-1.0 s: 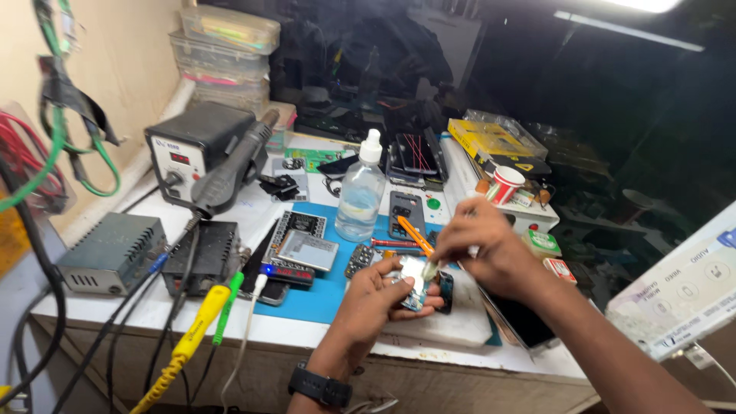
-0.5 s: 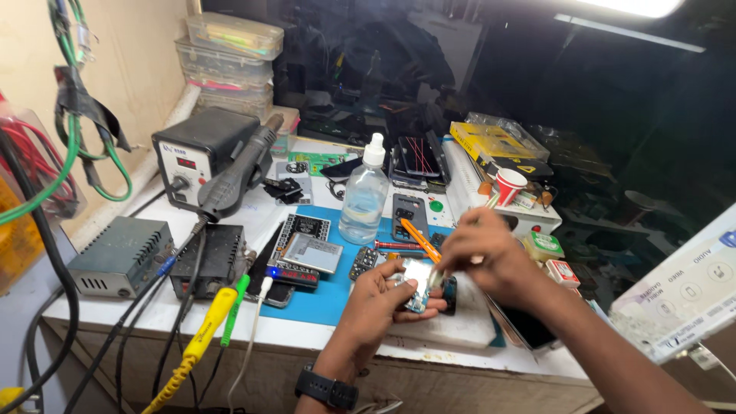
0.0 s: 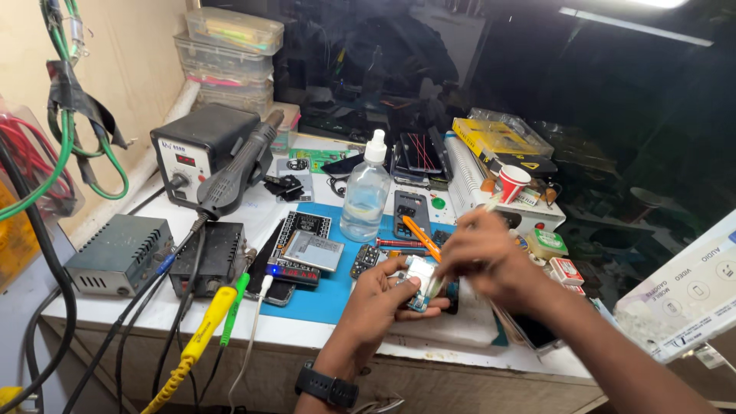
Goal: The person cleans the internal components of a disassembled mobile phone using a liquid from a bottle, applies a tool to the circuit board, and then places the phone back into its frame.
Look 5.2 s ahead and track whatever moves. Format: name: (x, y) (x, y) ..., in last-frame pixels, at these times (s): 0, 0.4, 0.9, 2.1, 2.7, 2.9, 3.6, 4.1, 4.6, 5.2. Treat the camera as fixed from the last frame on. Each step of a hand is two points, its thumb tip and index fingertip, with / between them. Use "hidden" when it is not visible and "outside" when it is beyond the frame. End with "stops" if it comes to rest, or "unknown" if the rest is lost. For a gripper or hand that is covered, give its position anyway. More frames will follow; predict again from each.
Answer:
pale cleaning brush: (462, 244) (467, 236) (467, 235) (474, 229) (459, 246) (469, 234) (475, 227) (470, 231) (475, 225) (493, 241)
left hand: (416, 277)/(428, 266) (417, 279)/(429, 268) (419, 274)/(430, 264) (418, 273)/(427, 260) (421, 275)/(430, 262) (421, 276)/(429, 263) (420, 272)/(431, 260) (414, 268)/(431, 260) (415, 264)/(431, 260) (407, 264)/(420, 251)
right hand: (457, 268)/(444, 266) (457, 274)/(442, 272) (453, 264)/(441, 263) (455, 265)/(443, 265) (453, 264)/(441, 265) (453, 263)/(443, 261) (448, 258)/(441, 255) (448, 256)/(441, 253) (455, 261)/(443, 260) (481, 245)/(475, 238)

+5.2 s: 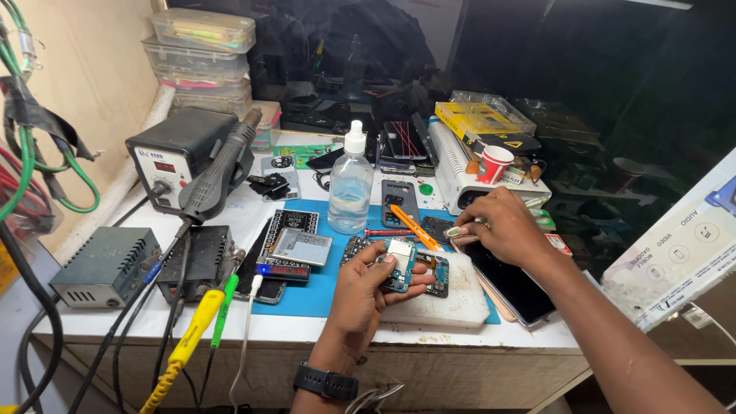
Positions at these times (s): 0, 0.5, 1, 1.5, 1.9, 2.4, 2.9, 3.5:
small blue phone circuit board: (399, 265) (400, 261) (419, 236) (410, 257) (362, 253) (353, 289) (404, 271) hidden
disassembled phone frame: (397, 265) (397, 265) (397, 265) (397, 265) (404, 272) (404, 258) (442, 231) (401, 259)
left hand: (391, 256)/(405, 242) (392, 252)/(406, 239) (398, 250)/(408, 252) (402, 256)/(411, 250) (360, 255)/(366, 254) (353, 287)/(352, 291) (406, 273)/(385, 258) (373, 250)/(425, 237)
right hand: (466, 230)/(460, 224) (424, 231)/(418, 229) (446, 242)/(438, 244) (451, 248)/(439, 250) (423, 302)/(440, 222) (424, 298)/(427, 236) (458, 281)/(481, 222) (418, 312)/(448, 250)

